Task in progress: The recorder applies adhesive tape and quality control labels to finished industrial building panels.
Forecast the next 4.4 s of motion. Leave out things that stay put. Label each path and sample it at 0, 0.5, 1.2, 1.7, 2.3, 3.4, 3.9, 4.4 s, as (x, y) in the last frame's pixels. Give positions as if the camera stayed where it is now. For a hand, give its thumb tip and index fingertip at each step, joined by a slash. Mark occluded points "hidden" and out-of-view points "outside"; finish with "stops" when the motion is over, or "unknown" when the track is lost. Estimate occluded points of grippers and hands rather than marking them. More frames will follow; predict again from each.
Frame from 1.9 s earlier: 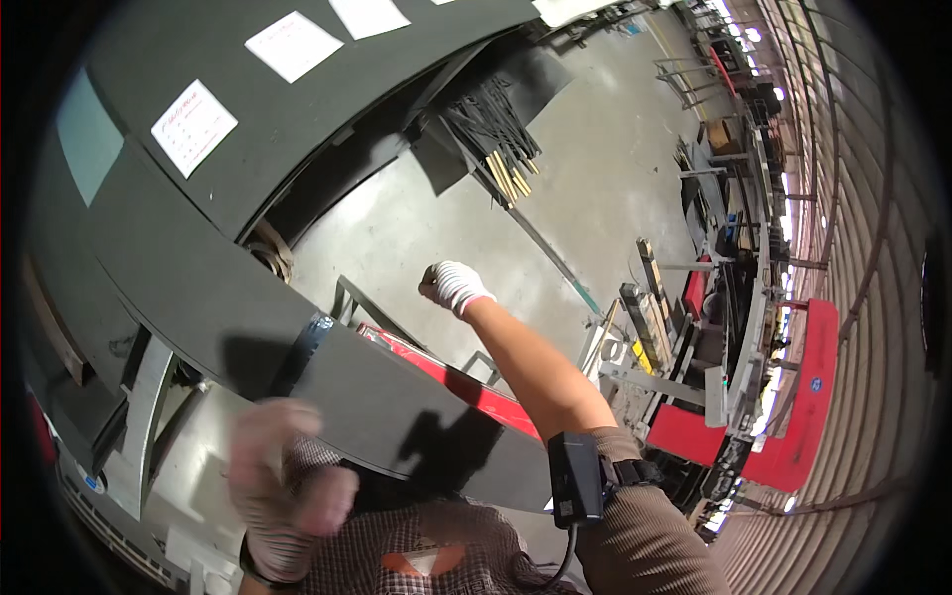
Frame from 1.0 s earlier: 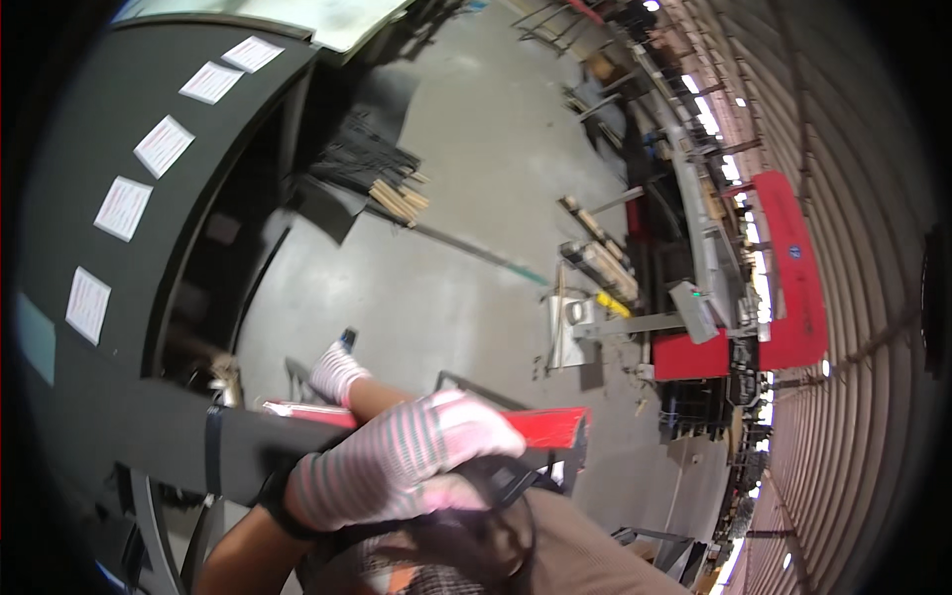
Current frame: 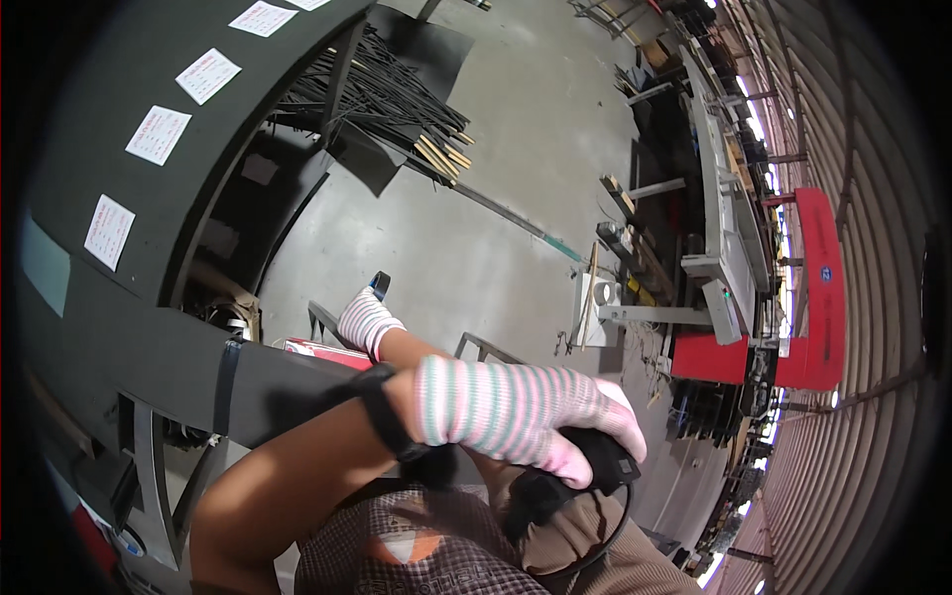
roll of black tape with blue core: (379, 284) (384, 289) (404, 231) (343, 189) (208, 256) (241, 319) (247, 296) (255, 296)
bundle of long dark panels: (208, 379) (208, 379) (208, 379) (208, 379) (208, 379) (252, 414) (253, 424) (193, 427)
left hand: (575, 481)/(628, 457) (568, 464)/(609, 425) (263, 503)/(265, 471) (224, 485)/(229, 461) (179, 456)/(175, 436) (216, 426)/(222, 407) (252, 422)/(220, 414) (294, 469)/(290, 476)
right hand: (371, 327)/(376, 325) (363, 319)/(367, 319) (372, 266)/(379, 262) (328, 203)/(334, 198) (200, 310)/(200, 282) (212, 375)/(244, 335) (254, 367)/(249, 317) (272, 336)/(276, 315)

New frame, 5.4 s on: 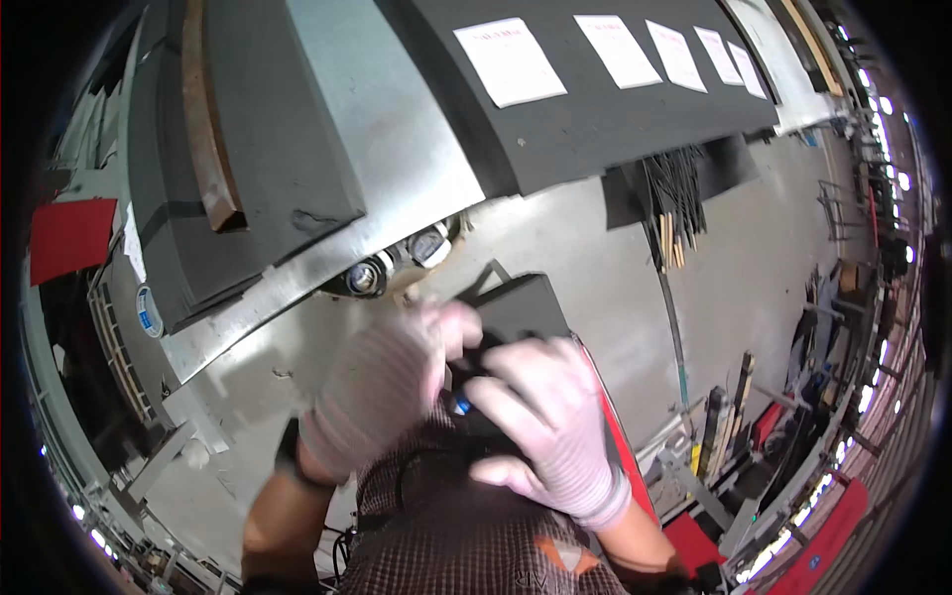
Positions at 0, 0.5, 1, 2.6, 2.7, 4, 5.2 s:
roll of black tape with blue core: (473, 396) (597, 316) (647, 367) hidden (568, 468) (641, 398) (692, 272)
bundle of long dark panels: (528, 320) (528, 320) (528, 320) (412, 338) (352, 242) (245, 123) (245, 123)
bundle of long dark panels: (491, 45) (491, 45) (491, 45) (491, 45) (491, 45) outside (496, 131)
long rusty metal bar: (202, 112) (202, 112) (191, 80) (297, 86) stops
left hand: (462, 371)/(475, 327) (557, 315)/(542, 284) (227, 60)/(177, 77) (413, 396)/(452, 379) (468, 456)/(479, 437) (497, 120)/(505, 159) (580, 353)/(554, 319)
right hand: (474, 448)/(496, 382) (581, 320)/(592, 316) (640, 364)/(640, 365) (565, 542)/(584, 520) (521, 506)/(559, 453) (638, 399)/(640, 417) (666, 308)/(665, 293)

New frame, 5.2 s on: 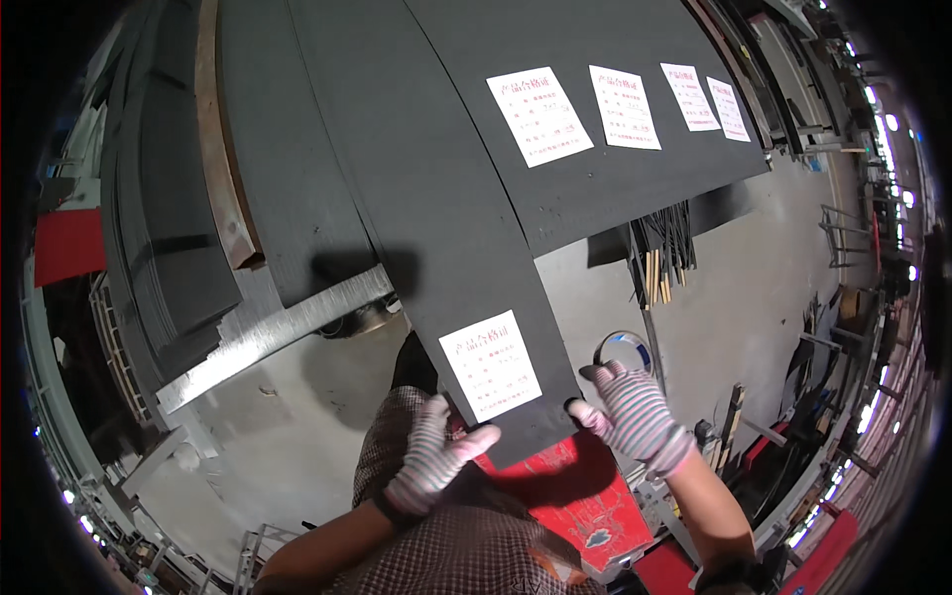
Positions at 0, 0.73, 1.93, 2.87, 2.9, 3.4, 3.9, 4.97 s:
roll of black tape with blue core: (622, 357) (574, 325) (573, 307) (588, 322) (592, 321) (442, 391) (494, 402) hidden
bundle of long dark panels: (424, 208) (481, 246) (461, 243) (479, 280) (479, 280) (483, 281) (449, 258) (466, 281)
left hand: (491, 432)/(471, 397) (465, 339)/(473, 328) (465, 345)/(474, 330) (446, 428)/(438, 417) (458, 415)/(449, 403) (445, 391)/(451, 375) (427, 368)/(466, 368) (480, 368)/(459, 334)
right hand: (582, 397)/(591, 376) (574, 360)/(608, 311) (555, 302)/(554, 304) (594, 364)/(597, 341) (587, 360)/(591, 341) (477, 421)/(507, 361) (514, 438)/(500, 417) (538, 342)/(555, 314)

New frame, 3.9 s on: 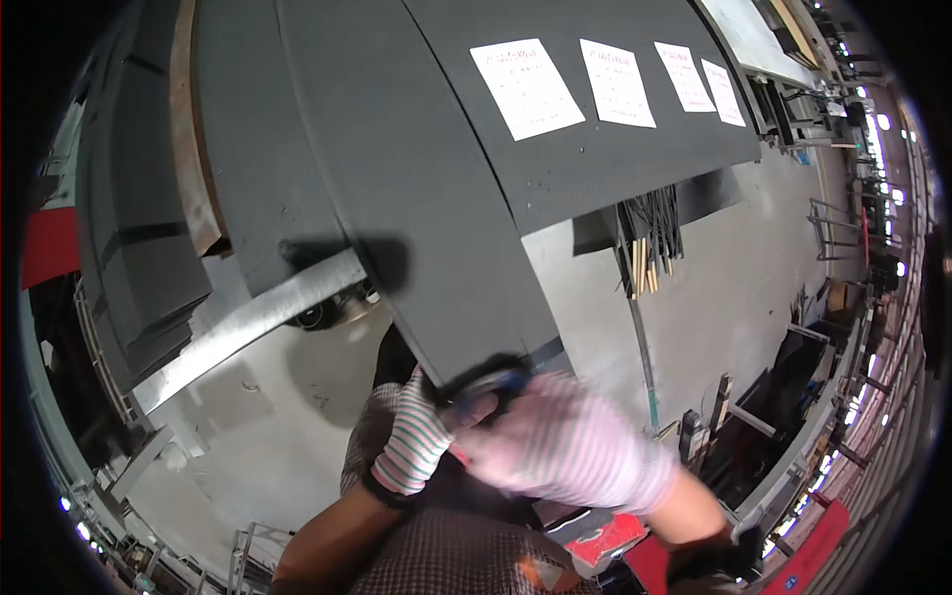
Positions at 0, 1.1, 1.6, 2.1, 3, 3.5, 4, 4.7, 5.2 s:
roll of black tape with blue core: (488, 399) hidden (516, 473) (569, 312) (594, 323) (569, 304) (600, 298) (562, 319) (429, 468)
bundle of long dark panels: (439, 238) (457, 263) (473, 285) (473, 285) (483, 310) (486, 362) (527, 419) (527, 419) (506, 403)
left hand: (413, 358)/(455, 358) (471, 360)/(449, 321) (467, 506)/(452, 500) (490, 367)/(492, 340) (502, 430)/(479, 366) (475, 400)/(471, 367) (461, 421)/(429, 389) (478, 316)/(485, 308) (425, 476)/(421, 454)
right hand: (510, 438)/(495, 416) (535, 331)/(552, 301) (549, 509)/(511, 490) (508, 422)/(561, 350) (574, 340)/(574, 338) (534, 353)/(554, 312) (557, 376)/(567, 333) (543, 413)/(597, 347) (467, 446)/(503, 378)

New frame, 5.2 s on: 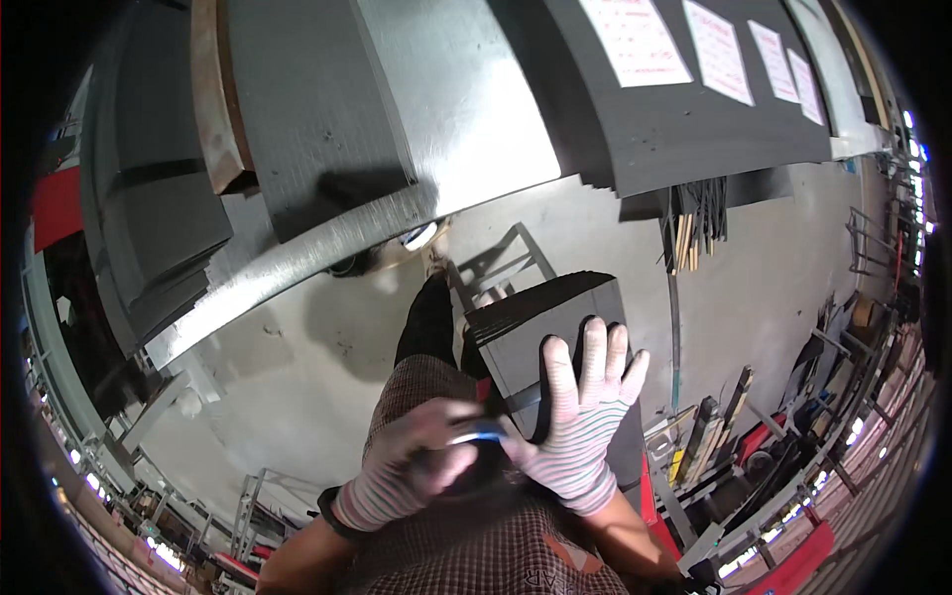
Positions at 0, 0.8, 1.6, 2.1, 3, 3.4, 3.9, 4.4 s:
roll of black tape with blue core: (476, 449) (651, 302) (652, 412) (654, 444) (362, 471) (664, 407) (667, 413) (704, 368)
bundle of long dark panels: (558, 379) (600, 401) (600, 401) (583, 437) (229, 171) (206, 13) stops
bundle of long dark panels: (628, 37) (628, 37) (628, 37) (628, 37) (628, 37) (628, 37) outside outside
long rusty metal bar: (216, 97) (216, 97) outside outside stops
thin unbound stack of dark sheets: (312, 107) (312, 107) outside outside stops
left hand: (462, 452)/(461, 429) (586, 301)/(573, 225) (375, 29)/(295, 6) (515, 353)/(505, 305) (358, 374)/(414, 357) (524, 274)/(530, 239) (586, 105)/(574, 130) (589, 213)/(589, 224)
right hand: (512, 423)/(561, 352) (636, 305)/(634, 306) (641, 404)/(642, 405) (600, 490)/(632, 443) (345, 449)/(380, 395) (635, 388)/(635, 389) (656, 412)/(652, 430) (689, 361)/(683, 369)

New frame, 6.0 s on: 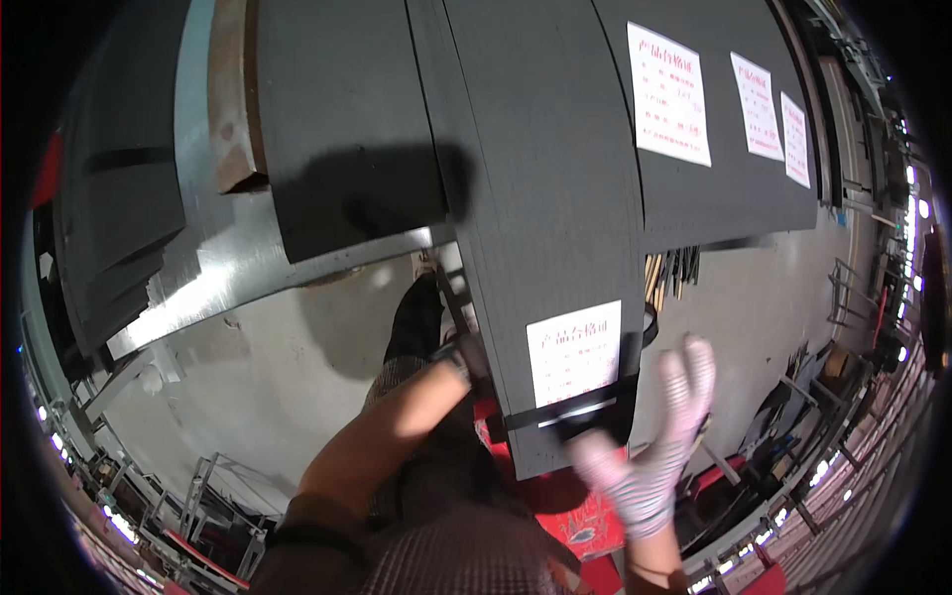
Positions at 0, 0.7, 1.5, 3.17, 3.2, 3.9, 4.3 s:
roll of black tape with blue core: (647, 324) (565, 441) (657, 317) (660, 330) (650, 325) (642, 311) (572, 475)
bundle of long dark panels: (543, 216) (533, 189) (541, 252) (546, 257) (550, 253) (541, 252) (559, 256)
left hand: (530, 334)/(537, 309) (497, 360)/(518, 344) (517, 366)/(514, 335) (535, 406)/(518, 343) (539, 415)/(518, 344) (519, 359)/(498, 310) (511, 532)/(494, 517)
right hand: (586, 425)/(657, 358) (533, 500)/(533, 475) (609, 348)/(629, 321) (619, 362)/(619, 356) (627, 343)/(629, 344) (602, 353)/(624, 307) (559, 541)/(497, 525)

